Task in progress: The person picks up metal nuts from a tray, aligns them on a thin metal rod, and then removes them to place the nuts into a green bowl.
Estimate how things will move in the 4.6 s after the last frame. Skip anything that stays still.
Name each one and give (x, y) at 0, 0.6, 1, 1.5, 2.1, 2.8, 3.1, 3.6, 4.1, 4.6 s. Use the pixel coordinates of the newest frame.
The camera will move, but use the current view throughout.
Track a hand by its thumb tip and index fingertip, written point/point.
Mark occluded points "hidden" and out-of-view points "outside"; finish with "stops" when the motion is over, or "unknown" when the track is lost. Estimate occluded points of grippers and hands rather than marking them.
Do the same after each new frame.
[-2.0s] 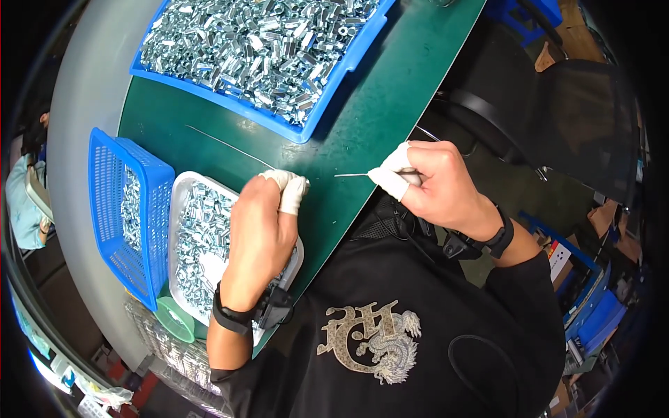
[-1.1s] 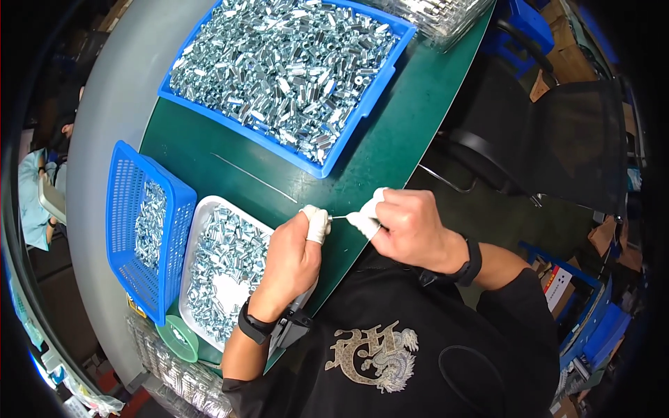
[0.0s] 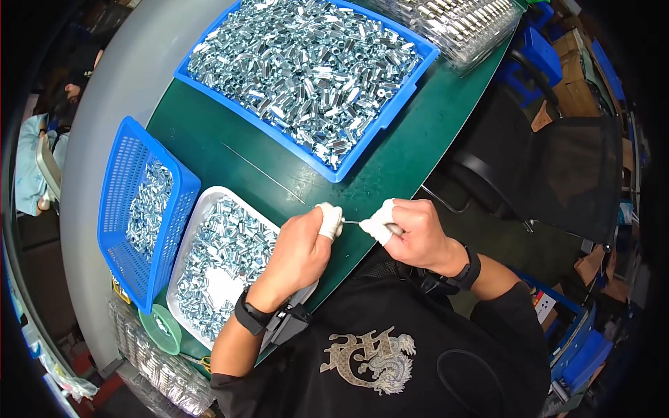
thin metal needle tool: (369, 224) (364, 219) (370, 226) (369, 223) (364, 216) (384, 191) (350, 190) (352, 184) stops
single cylindrical metal nut: (341, 222) (340, 217) (343, 226) (341, 223) (338, 213) (317, 259) (306, 280) (288, 318) (262, 339) (151, 275)
left hand: (337, 213)/(330, 229) (335, 209)/(325, 224) (339, 219)/(327, 236) (338, 211)/(326, 230) (334, 206)/(323, 226) (316, 203)/(299, 218) (309, 247)/(307, 239) (296, 324)/(287, 303) (272, 340)/(257, 327) (148, 272)/(141, 266)
right hand: (372, 220)/(379, 220) (368, 220)/(381, 224) (369, 225)/(381, 224) (367, 224)/(379, 224) (366, 217)/(382, 221) (387, 196)/(394, 194) (373, 194)/(370, 186) (301, 315)/(285, 302) (272, 336)/(251, 334) (252, 259)/(237, 254)

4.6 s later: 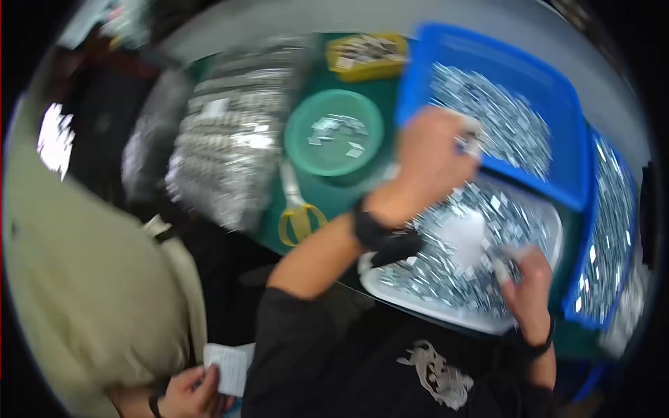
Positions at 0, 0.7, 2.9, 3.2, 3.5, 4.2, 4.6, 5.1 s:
bunch of three metal nuts: hidden hidden hidden (461, 251) (483, 297) (475, 320) (465, 321) hidden
left hand: (472, 141)/(476, 128) (472, 255)/(472, 248) (430, 242)/(441, 231) (450, 262)/(454, 248) (475, 308)/(479, 287) (464, 336)/(481, 304) (454, 335)/(474, 294) (449, 245)/(451, 230)
right hand: (502, 265)/(506, 251) (499, 256)/(498, 251) (469, 258)/(471, 257) (476, 259)/(474, 253) (485, 303)/(488, 288) (475, 329)/(476, 316) (468, 330)/(465, 317) (532, 144)/(528, 138)

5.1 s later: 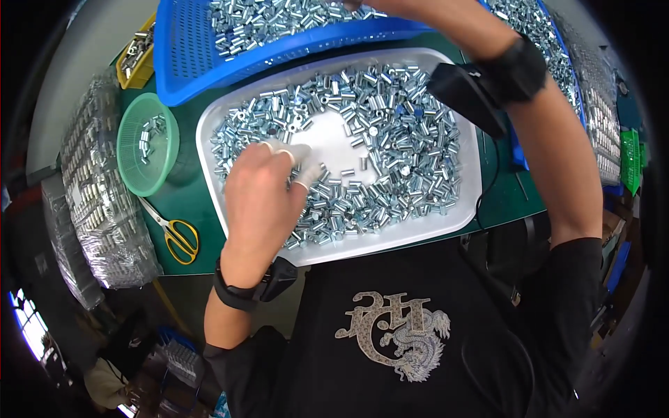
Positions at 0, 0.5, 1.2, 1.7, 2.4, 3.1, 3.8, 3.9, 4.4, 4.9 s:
bunch of four metal nuts: hidden hidden hidden hidden (348, 168) (378, 192) (372, 202) (368, 199) (324, 71) hidden
left hand: (309, 168)/(299, 151) (317, 179)/(312, 166) (318, 173)/(314, 163) (318, 171)/(318, 169) (330, 182)/(326, 171) (365, 204)/(366, 175) (362, 219)/(356, 189) (359, 214)/(355, 186) (315, 90)/(309, 64) (281, 139)/(282, 115)
right hand: outside (358, 135)/(349, 119) (372, 158)/(368, 156) (369, 130)/(370, 129) (369, 178)/(353, 163) (390, 199)/(381, 175) (387, 205)/(369, 183) (385, 202)/(367, 181) (340, 80)/(324, 60) (389, 84)/(381, 62)

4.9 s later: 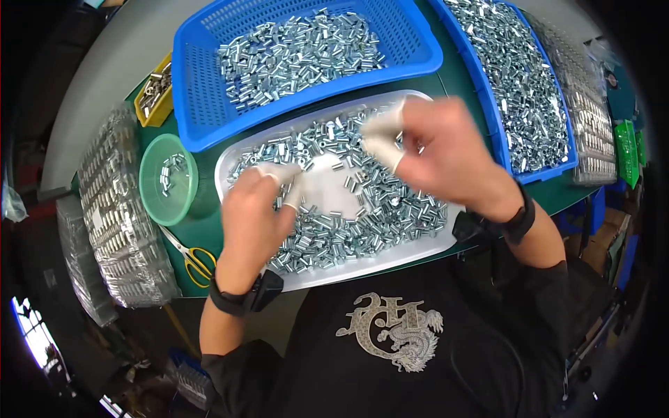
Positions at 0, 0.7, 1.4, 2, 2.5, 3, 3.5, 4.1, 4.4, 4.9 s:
bunch of four metal nuts: hidden hidden hidden hidden hidden (353, 234) (367, 234) (353, 231) (302, 108) hidden
left hand: (291, 185)/(291, 165) (303, 188)/(305, 176) (341, 195)/(342, 190) (317, 204)/(321, 202) (311, 205)/(317, 197) (347, 242)/(341, 218) (360, 248)/(356, 218) (350, 249)/(345, 220) (300, 128)/(293, 107) (314, 214)/(303, 198)
right hand: (374, 139)/(368, 120) (357, 176)/(352, 171) (381, 195)/(382, 188) (370, 194)/(370, 191) (366, 192)/(363, 189) (364, 237)/(354, 218) (379, 236)/(366, 217) (368, 238)/(353, 218) (316, 125)/(307, 107) (374, 184)/(381, 164)

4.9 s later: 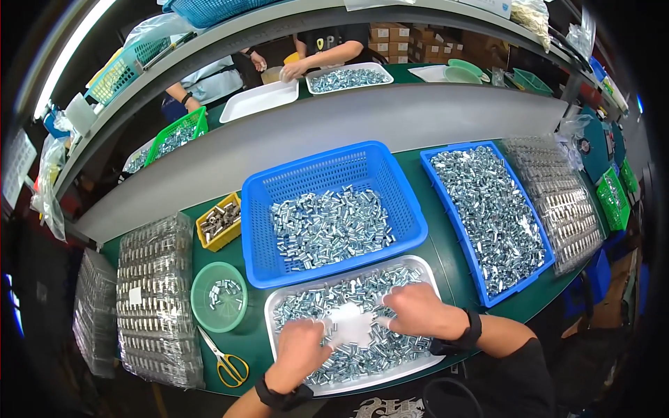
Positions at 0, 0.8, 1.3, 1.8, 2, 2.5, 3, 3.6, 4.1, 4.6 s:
bunch of three metal nuts: hidden hidden hidden hidden hidden hidden (345, 325) (357, 349) (372, 359) (374, 358)
left hand: (333, 339)/(325, 327) (308, 325)/(299, 310) (321, 333)/(316, 318) (345, 363)/(349, 351) (335, 335)/(336, 324) (330, 336)/(330, 324) (339, 337)/(335, 328) (352, 354)/(352, 341) (361, 366)/(362, 353) (366, 370)/(360, 358)
right hand: (379, 316)/(385, 302) (372, 322)/(370, 309) (386, 308)/(372, 295) (378, 331)/(370, 326) (362, 324)/(360, 320) (370, 320)/(364, 318) (369, 318)/(364, 319) (368, 349)/(358, 337) (380, 361)/(370, 352) (379, 358)/(367, 350)

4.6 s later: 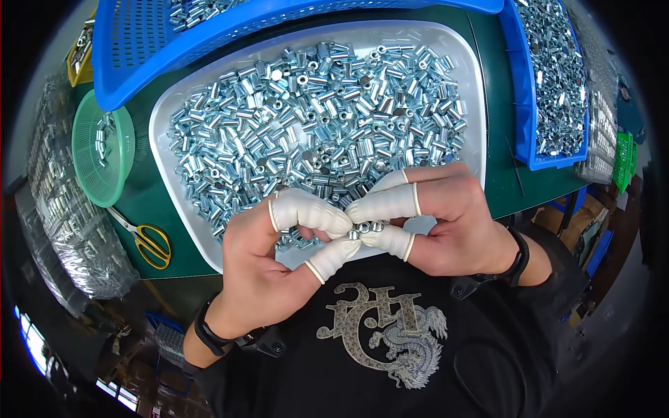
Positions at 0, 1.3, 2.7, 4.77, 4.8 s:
left hand: (347, 247)/(338, 227) (236, 154)/(239, 139) (245, 146)/(246, 143) (356, 231)/(359, 201) (356, 230)/(358, 200)
right hand: (373, 227)/(354, 214) (307, 131)/(298, 127) (322, 128)/(321, 116) (386, 216)/(375, 196) (386, 214)/(376, 194)

